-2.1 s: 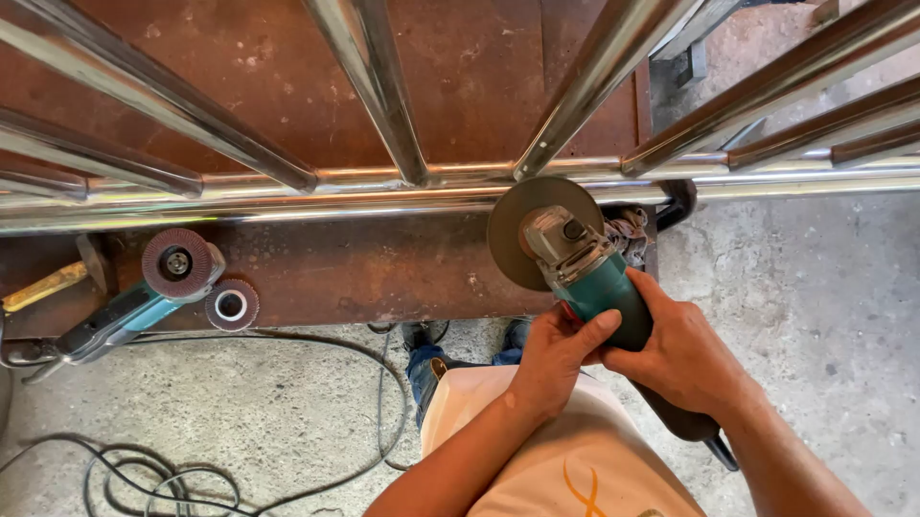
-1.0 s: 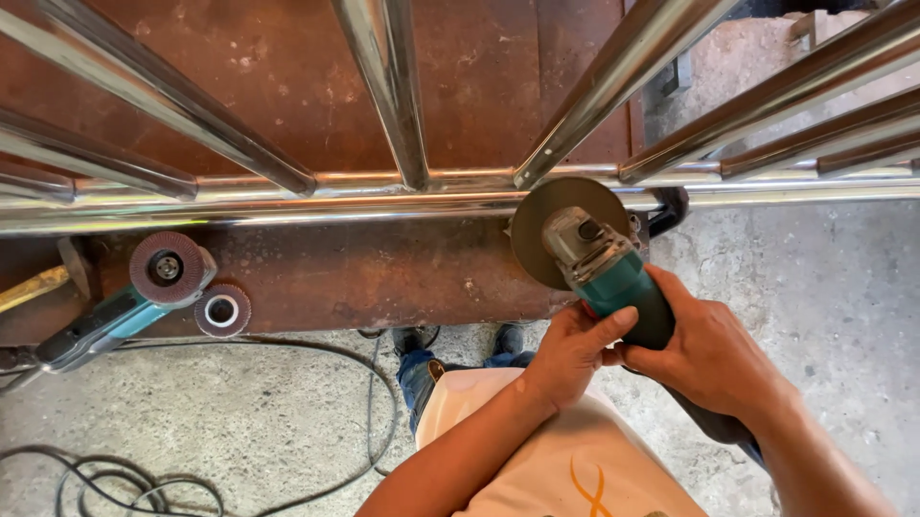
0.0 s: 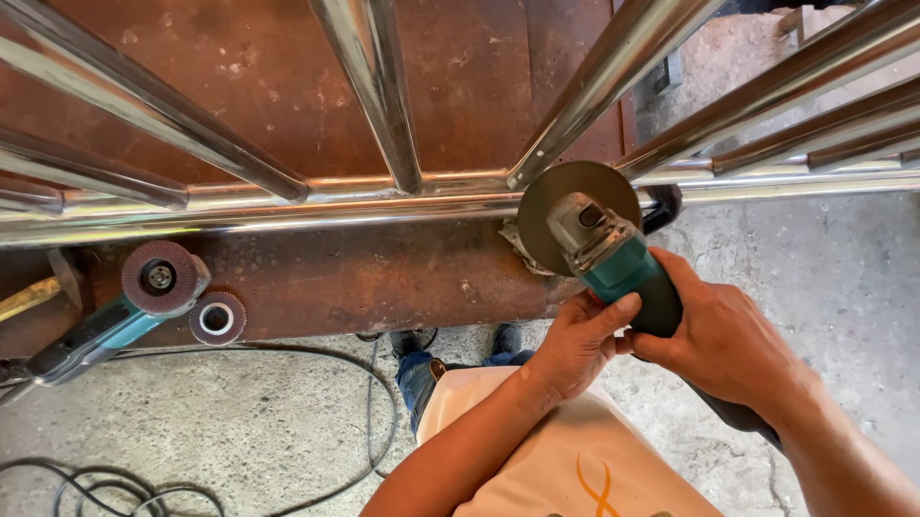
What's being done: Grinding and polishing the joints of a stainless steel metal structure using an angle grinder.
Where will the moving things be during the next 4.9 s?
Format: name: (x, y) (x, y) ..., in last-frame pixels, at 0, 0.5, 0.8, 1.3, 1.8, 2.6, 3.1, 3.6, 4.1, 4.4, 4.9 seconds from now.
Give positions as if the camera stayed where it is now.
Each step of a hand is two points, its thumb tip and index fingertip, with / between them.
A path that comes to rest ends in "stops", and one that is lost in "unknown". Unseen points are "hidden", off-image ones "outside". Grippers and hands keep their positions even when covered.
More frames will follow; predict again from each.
teal and black angle grinder with large thin disc: (627, 273) (620, 268) (631, 267) (614, 316) (623, 294) (585, 285) (572, 291) (594, 310) (556, 317) (546, 303) (549, 302)
left hand: (628, 305)/(642, 292) (620, 293)/(640, 291) (633, 297)/(649, 284) (628, 338)/(626, 337) (626, 304)/(609, 297) (598, 289)/(570, 299) (586, 295)/(556, 307) (599, 325)/(580, 328) (548, 350)/(555, 337) (554, 330)/(549, 324) (553, 333)/(546, 331)
right hand: (631, 348)/(646, 252) (646, 335)/(635, 253) (646, 338)/(650, 251) (632, 363)/(605, 334) (599, 330)/(602, 309) (585, 323)/(576, 311) (572, 325)/(566, 318) (560, 333)/(578, 326) (538, 385)/(589, 307) (528, 371)/(576, 287) (530, 379)/(574, 290)

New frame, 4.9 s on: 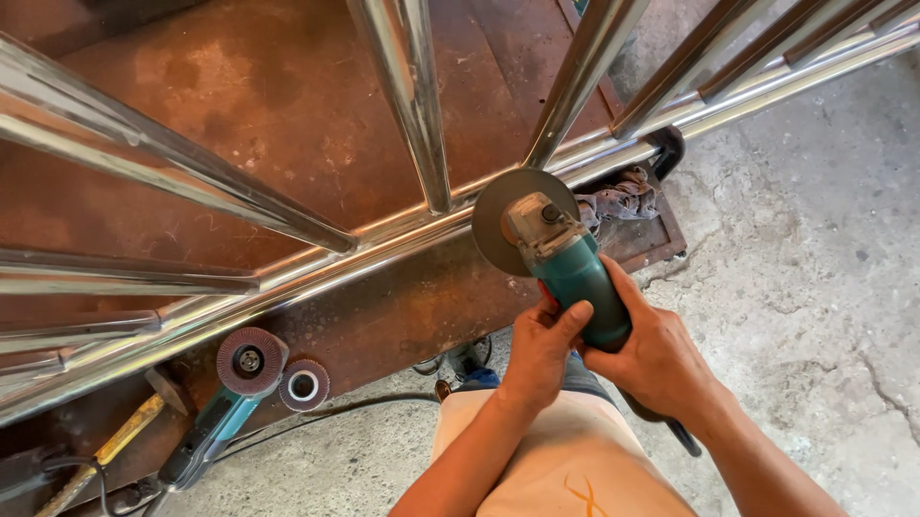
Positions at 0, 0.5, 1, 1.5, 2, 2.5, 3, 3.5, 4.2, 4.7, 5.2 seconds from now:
teal and black angle grinder with large thin disc: (576, 279) (607, 277) (610, 282) (534, 293) (539, 300) (565, 299) (536, 293) (560, 287) (533, 289) (532, 286) (512, 300)
left hand: (590, 307)/(583, 307) (615, 315)/(615, 297) (622, 318)/(619, 300) (565, 317)/(553, 316) (565, 318)/(551, 312) (599, 315)/(572, 319) (569, 303)/(544, 299) (596, 295)/(570, 292) (566, 295)/(544, 293) (550, 316)/(537, 298) (525, 330)/(519, 312)
right hand: (582, 358)/(597, 259) (624, 361)/(635, 250) (638, 364)/(631, 253) (572, 373)/(549, 279) (568, 370)/(543, 279) (569, 352)/(573, 305) (534, 342)/(539, 296) (560, 329)/(565, 288) (536, 336)/(539, 285) (539, 344)/(553, 277) (518, 363)/(537, 294)

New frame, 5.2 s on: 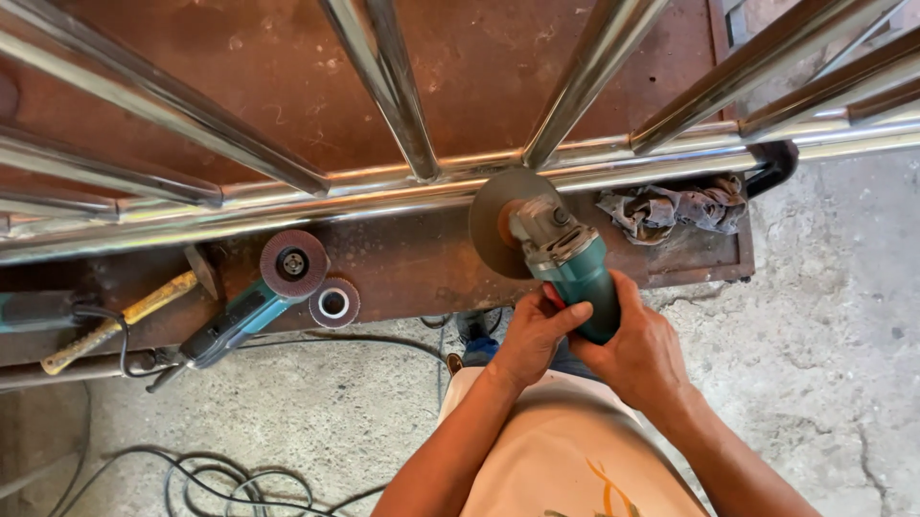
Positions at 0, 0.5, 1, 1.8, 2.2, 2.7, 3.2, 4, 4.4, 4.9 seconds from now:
teal and black angle grinder with large thin disc: (581, 277) (581, 276) (575, 274) (585, 291) (591, 282) (603, 283) (602, 281) (604, 282) (597, 283) (596, 280)
left hand: (589, 311)/(584, 290) (586, 307)/(586, 293) (577, 304)/(580, 296) (590, 320)/(587, 298) (601, 313)/(594, 299) (612, 314)/(607, 293) (611, 308)/(610, 293) (619, 303)/(616, 295) (612, 305)/(610, 298) (604, 309)/(612, 301)
right hand: (568, 340)/(605, 279) (569, 337)/(608, 281) (555, 333)/(600, 279) (573, 369)/(597, 276) (587, 353)/(601, 270) (603, 359)/(614, 272) (601, 357)/(611, 268) (617, 359)/(621, 258) (614, 361)/(616, 263) (626, 346)/(615, 258)

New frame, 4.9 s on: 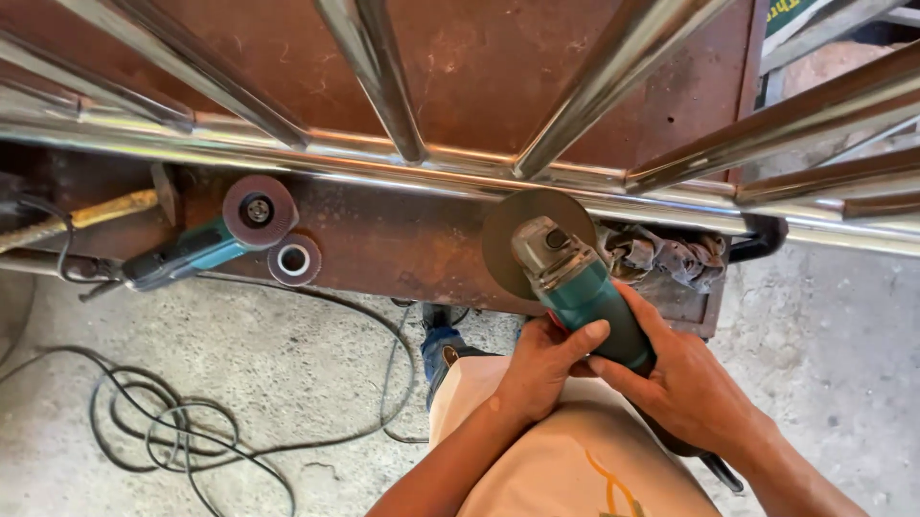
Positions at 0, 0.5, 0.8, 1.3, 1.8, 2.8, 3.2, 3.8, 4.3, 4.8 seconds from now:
teal and black angle grinder with large thin disc: (591, 302) (567, 289) (562, 286) (576, 284) (593, 278) (590, 268) (602, 262) (694, 334) (716, 296) (693, 303)
left hand: (594, 332)/(600, 326) (569, 317)/(577, 309) (568, 317)/(581, 304) (579, 312)/(593, 301) (599, 310)/(615, 295) (597, 296)/(618, 283) (608, 287)/(630, 283) (686, 342)/(694, 349) (721, 284)/(691, 284) (697, 289)/(673, 292)
right hand: (606, 373)/(615, 285) (585, 357)/(589, 268) (587, 355)/(592, 269) (600, 355)/(604, 262) (622, 355)/(625, 252) (617, 344)/(625, 246) (632, 340)/(639, 243) (740, 367)/(676, 366) (768, 301)/(698, 324) (745, 317)/(671, 327)

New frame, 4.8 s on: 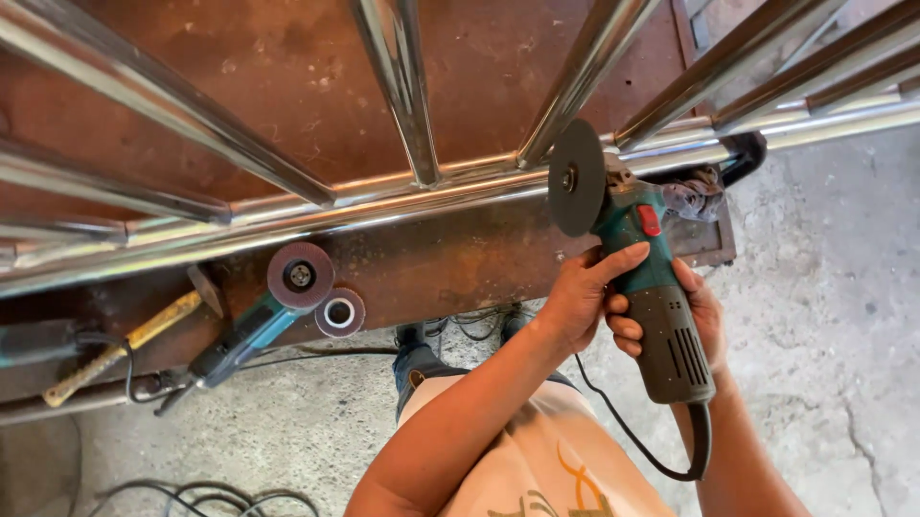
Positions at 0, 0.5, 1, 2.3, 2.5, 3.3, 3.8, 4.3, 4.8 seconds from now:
teal and black angle grinder with large thin disc: (641, 258) (616, 276) (602, 260) (598, 270) (593, 271) (575, 278) (565, 285) (547, 283) (549, 281)
left hand: (639, 246)/(627, 253) (628, 284)/(617, 269) (615, 267)/(601, 258) (616, 282)/(600, 266) (611, 283)/(595, 268) (592, 291)/(579, 276) (577, 303)/(570, 287) (550, 307)/(542, 289) (549, 307)/(539, 290)
right hand: (687, 258)/(626, 288) (563, 321)/(592, 308) (565, 299)/(588, 297) (558, 305)/(584, 309) (558, 311)/(585, 314) (535, 314)/(562, 313) (533, 330)/(584, 318) (511, 341)/(560, 319) (511, 338)/(565, 316)

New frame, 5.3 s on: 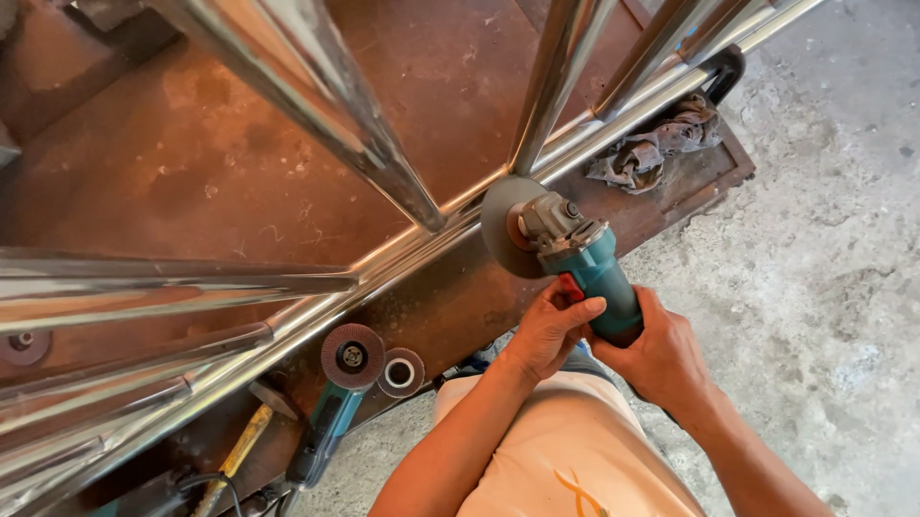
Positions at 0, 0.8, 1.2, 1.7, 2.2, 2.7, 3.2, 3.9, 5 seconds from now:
teal and black angle grinder with large thin disc: (594, 277) (625, 248) (638, 235) (641, 257) (654, 232) (659, 234) (652, 235) (641, 232) (589, 257)
left hand: (608, 298)/(586, 292) (652, 267)/(644, 248) (663, 263)/(649, 226) (671, 266)/(647, 268) (680, 235)/(653, 247) (682, 234)/(657, 243) (681, 243)/(657, 243) (664, 239)/(644, 235) (603, 263)/(590, 275)
right hand: (583, 345)/(620, 299) (638, 315)/(662, 260) (664, 299)/(684, 234) (661, 314)/(662, 296) (675, 291)/(672, 278) (676, 294)/(676, 277) (670, 290)/(675, 275) (655, 295)/(669, 256) (605, 312)/(603, 304)

